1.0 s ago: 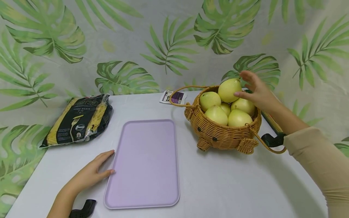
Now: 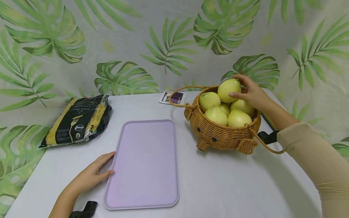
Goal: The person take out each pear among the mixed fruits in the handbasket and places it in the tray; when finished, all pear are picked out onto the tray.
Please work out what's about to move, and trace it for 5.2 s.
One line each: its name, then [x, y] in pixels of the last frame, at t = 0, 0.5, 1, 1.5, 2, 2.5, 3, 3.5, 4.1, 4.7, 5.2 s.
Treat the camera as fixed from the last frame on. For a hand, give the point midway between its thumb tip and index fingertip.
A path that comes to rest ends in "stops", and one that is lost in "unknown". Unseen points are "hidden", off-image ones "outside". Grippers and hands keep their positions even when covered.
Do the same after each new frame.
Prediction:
yellow-green pear: [229, 91] [229, 91] [231, 89] [239, 84] [201, 112] [158, 121] [143, 128] [139, 126] stops
right hand: [233, 85] [231, 85] [232, 84] [242, 79] [204, 109] [160, 117] [146, 125] [141, 123] [151, 114] [216, 101] [233, 80]

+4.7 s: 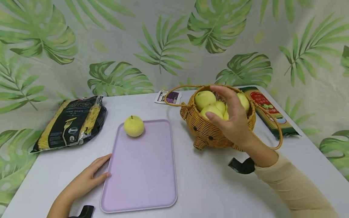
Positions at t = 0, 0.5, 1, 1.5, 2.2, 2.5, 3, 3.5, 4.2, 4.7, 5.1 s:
yellow-green pear: [205, 100] [205, 100] [205, 100] [205, 100] [205, 100] [205, 100] [205, 100] [204, 101] [211, 91] [195, 95] [162, 113]
right hand: [212, 100] [228, 78] [219, 79] [212, 86] [207, 91] [206, 93] [204, 94] [203, 95] [212, 84] [199, 89] [167, 107]

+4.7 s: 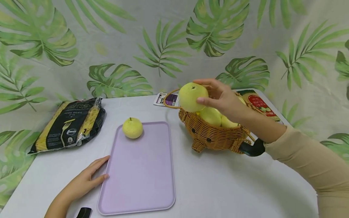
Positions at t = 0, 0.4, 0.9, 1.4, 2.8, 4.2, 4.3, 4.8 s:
yellow-green pear: [193, 97] [161, 115] [153, 122] stops
right hand: [198, 91] [166, 109] [156, 116] [157, 118] [210, 102] [208, 109] [208, 109] [207, 112]

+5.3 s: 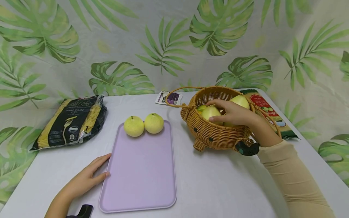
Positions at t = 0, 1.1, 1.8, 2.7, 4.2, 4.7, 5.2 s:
yellow-green pear: [212, 116] [208, 107] [143, 136] [133, 145] stops
right hand: [209, 112] [209, 103] [144, 133] [132, 141] [231, 108] [232, 110] [231, 111]

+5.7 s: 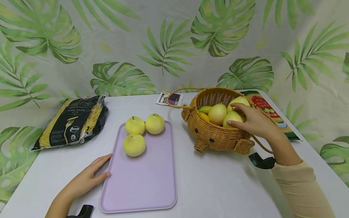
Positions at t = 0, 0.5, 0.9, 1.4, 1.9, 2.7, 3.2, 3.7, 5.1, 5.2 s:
yellow-green pear: [233, 121] [234, 121] [232, 120] [230, 117] [222, 110] [165, 135] [159, 140] [156, 141] stops
right hand: [230, 113] [229, 114] [227, 115] [226, 111] [223, 105] [165, 130] [158, 138] [155, 138] [253, 91] [254, 89]

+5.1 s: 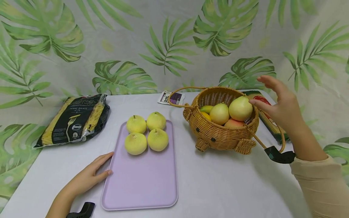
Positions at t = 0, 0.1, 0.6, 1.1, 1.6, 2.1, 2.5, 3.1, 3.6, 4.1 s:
yellow-green pear: [240, 108] [240, 108] [240, 108] [240, 108] [240, 109] [239, 109] [238, 110] [236, 111] [240, 104] [221, 112]
right hand: [256, 91] [256, 89] [249, 92] [243, 97] [241, 100] [240, 102] [239, 105] [234, 109] [240, 101] [224, 112]

